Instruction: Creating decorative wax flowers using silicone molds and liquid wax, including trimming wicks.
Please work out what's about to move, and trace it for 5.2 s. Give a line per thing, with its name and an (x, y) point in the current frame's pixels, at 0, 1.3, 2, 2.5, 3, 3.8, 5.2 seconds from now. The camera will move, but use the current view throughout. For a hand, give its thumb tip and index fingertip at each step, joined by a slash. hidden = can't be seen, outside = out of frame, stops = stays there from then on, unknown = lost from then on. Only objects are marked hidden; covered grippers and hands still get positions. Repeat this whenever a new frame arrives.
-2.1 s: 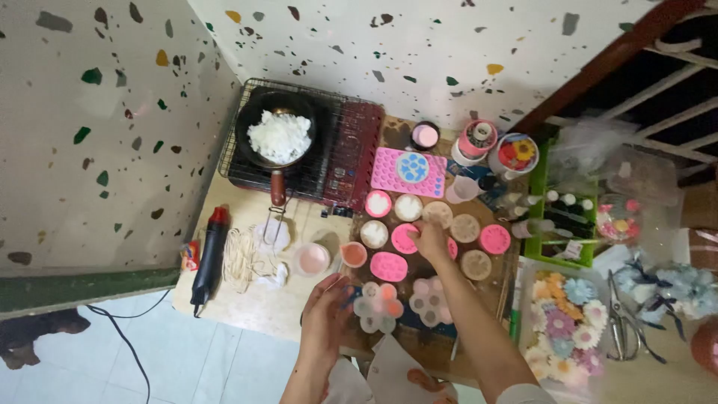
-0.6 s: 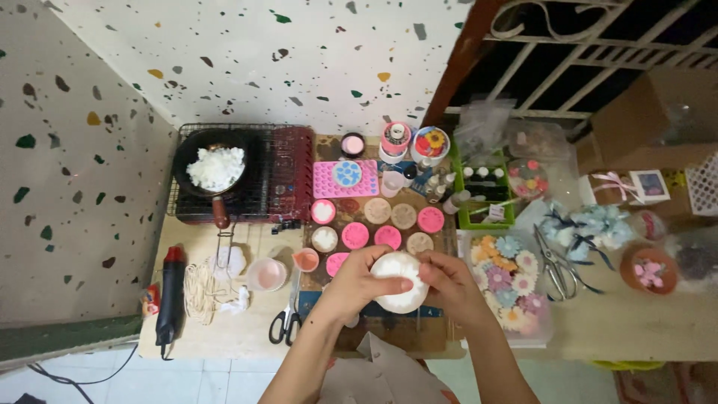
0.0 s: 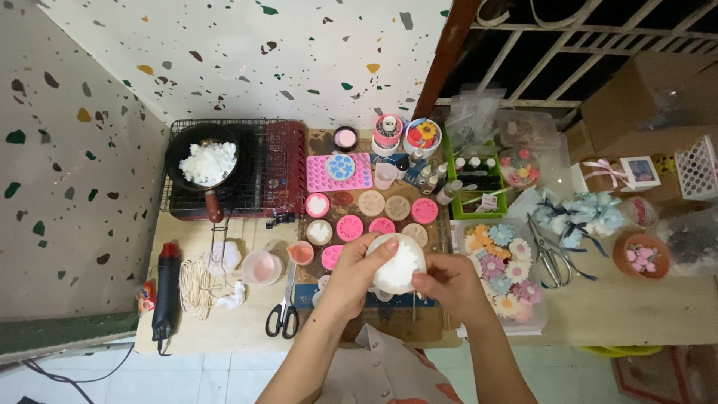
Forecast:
translucent beige round silicone mold: (395, 264) (416, 247) (409, 249) (402, 266) (407, 256) (417, 248) (412, 257)
white wax flower: (395, 264) (418, 247) (410, 249) (402, 267) (408, 257) (416, 249) (425, 269)
right hand: (416, 281)/(416, 279) (427, 269)/(425, 256) (426, 261)/(422, 262) (416, 294)/(413, 288) (414, 283)/(415, 274) (422, 275)/(417, 268) (408, 277)/(443, 243)

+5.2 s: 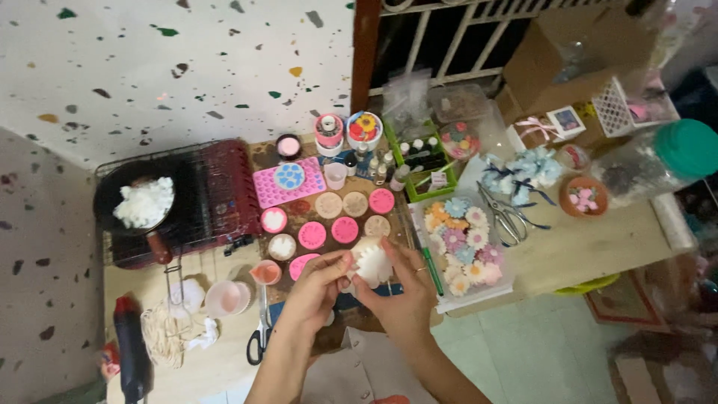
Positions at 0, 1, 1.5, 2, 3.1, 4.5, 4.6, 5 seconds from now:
translucent beige round silicone mold: (368, 256) (365, 247) (344, 241) (307, 211) hidden (279, 211) stops
white wax flower: (372, 266) (432, 215) hidden hidden (429, 222) stops
pink round silicone mold: (273, 220) (273, 220) (273, 220) (273, 220) (260, 214) (350, 256) (352, 260) (356, 254)
white wax flower with pink center: (273, 220) (273, 220) (273, 220) (273, 220) (260, 213) (353, 258) stops
left hand: (344, 257)/(355, 255) (338, 252)/(345, 246) (331, 259)/(335, 251) (286, 294)/(288, 284) (254, 288)/(261, 280) (351, 244)/(354, 245) (348, 241)/(354, 249) (342, 230)/(356, 234)
right hand: (359, 278)/(384, 237) (439, 207)/(448, 199) (398, 218)/(399, 219) (315, 209)/(317, 199) (254, 228)/(271, 201) (362, 271)/(362, 258) (365, 274)/(364, 261) (374, 262)/(368, 258)

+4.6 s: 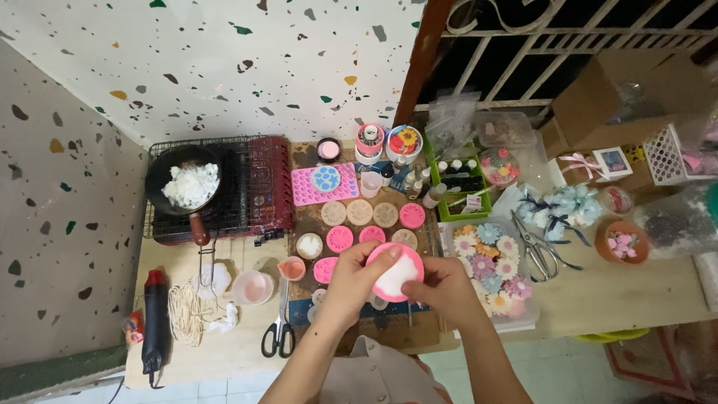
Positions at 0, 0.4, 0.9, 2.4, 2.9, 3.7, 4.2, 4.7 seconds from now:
pink round silicone mold: (395, 272) (399, 266) (406, 257) (404, 276) (397, 275) (398, 268) (402, 265) (414, 255)
white wax flower with pink center: (396, 273) (397, 268) (408, 257) (403, 274) (398, 277) (398, 268) (401, 264) (416, 253)
left hand: (395, 252)/(397, 261) (390, 241)/(402, 246) (400, 254)/(404, 248) (397, 242)/(410, 256) (402, 251)/(405, 263) (394, 244)/(404, 254) (395, 238)/(408, 244) (394, 247)/(400, 242)
right hand: (403, 287)/(402, 274) (412, 276)/(406, 272) (427, 267)/(422, 271) (420, 288)/(416, 280) (414, 292)/(411, 287) (412, 289)/(411, 282) (412, 290)/(411, 283) (418, 280)/(417, 267)

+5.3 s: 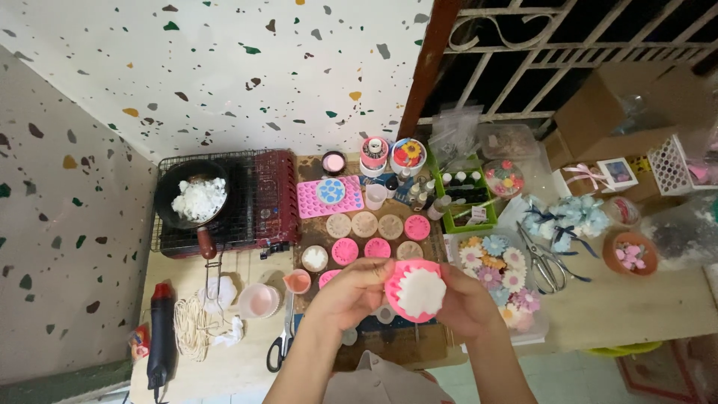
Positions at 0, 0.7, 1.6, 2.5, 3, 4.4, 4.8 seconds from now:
pink round silicone mold: (413, 290) (415, 263) (400, 262) (311, 231) stops
white wax flower with pink center: (421, 292) (419, 272) (441, 260) (469, 272) (442, 258) (427, 297) (497, 317)
left hand: (387, 261)/(401, 267) (402, 262)/(409, 259) (379, 257)/(379, 254) (314, 237)/(321, 236) (439, 257)/(444, 258) (430, 294)/(426, 294) (382, 255)/(380, 273)
right hand: (448, 266)/(421, 266) (402, 289)/(431, 253) (442, 273)/(450, 248) (484, 285)/(483, 277) (463, 275)/(462, 263) (446, 300)/(442, 293) (502, 328)/(504, 326)

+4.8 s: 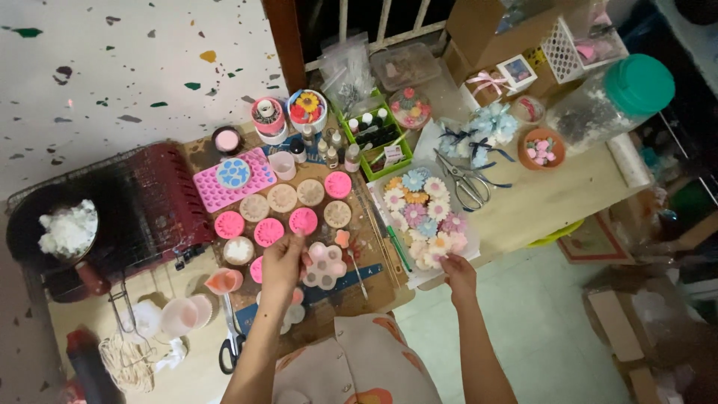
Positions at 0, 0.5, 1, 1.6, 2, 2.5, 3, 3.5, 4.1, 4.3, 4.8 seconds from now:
beige round mold with white wax: (238, 250) (238, 250) (238, 250) (238, 250) (241, 257) (244, 248) (221, 307) outside (18, 391) (69, 338) (166, 275)
crumpled white tissue: (171, 356) (171, 356) (171, 356) (171, 356) (171, 356) (171, 356) (171, 356) (173, 361) (197, 369) (142, 326) (161, 304)
left hand: (300, 234)/(305, 252) (183, 264)/(179, 261) (147, 324)/(160, 318) (145, 359)/(147, 355) (160, 346)/(159, 340) (175, 335)/(182, 328) (174, 312)/(213, 306) outside outside/(20, 380) (43, 358)/(76, 330) (142, 288)/(170, 270)
right hand: (444, 259)/(446, 255) (442, 250)/(449, 242) (267, 234)/(264, 230) (235, 226)/(232, 209) (249, 271)/(248, 241) (257, 259)/(242, 238) (244, 319)/(215, 281) (203, 382)/(197, 376) (218, 365)/(208, 350) (172, 313)/(133, 304) (205, 305)/(155, 306)

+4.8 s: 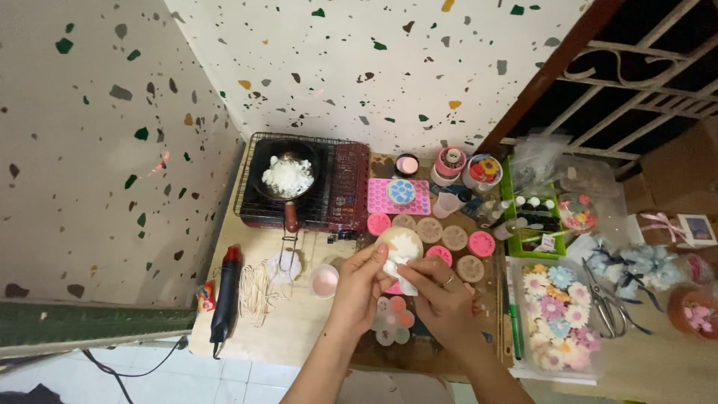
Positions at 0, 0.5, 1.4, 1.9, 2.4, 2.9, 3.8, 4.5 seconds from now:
beige round mold with white wax: (399, 247) (361, 239) (411, 280) (409, 297) (269, 311) (263, 303) (249, 286) (247, 276)
crumpled white tissue: (402, 267) (374, 324) (320, 313) stops
thin metal stirring spoon: (466, 332) (466, 332) (466, 332) (466, 332) (466, 332) (472, 327) (295, 141) (278, 150)
left hand: (378, 246)/(395, 244) (332, 233)/(356, 231) (413, 282)/(413, 265) (414, 295)/(417, 286) (272, 308)/(267, 299) (261, 296)/(264, 290) (241, 282)/(248, 274) (239, 270)/(245, 265)
right hand: (419, 286)/(401, 266) (387, 324)/(378, 316) (428, 280)/(431, 279) (428, 293)/(421, 298) (514, 291)/(513, 294) (462, 335)/(466, 332) (321, 136)/(317, 135) (300, 160)/(296, 157)

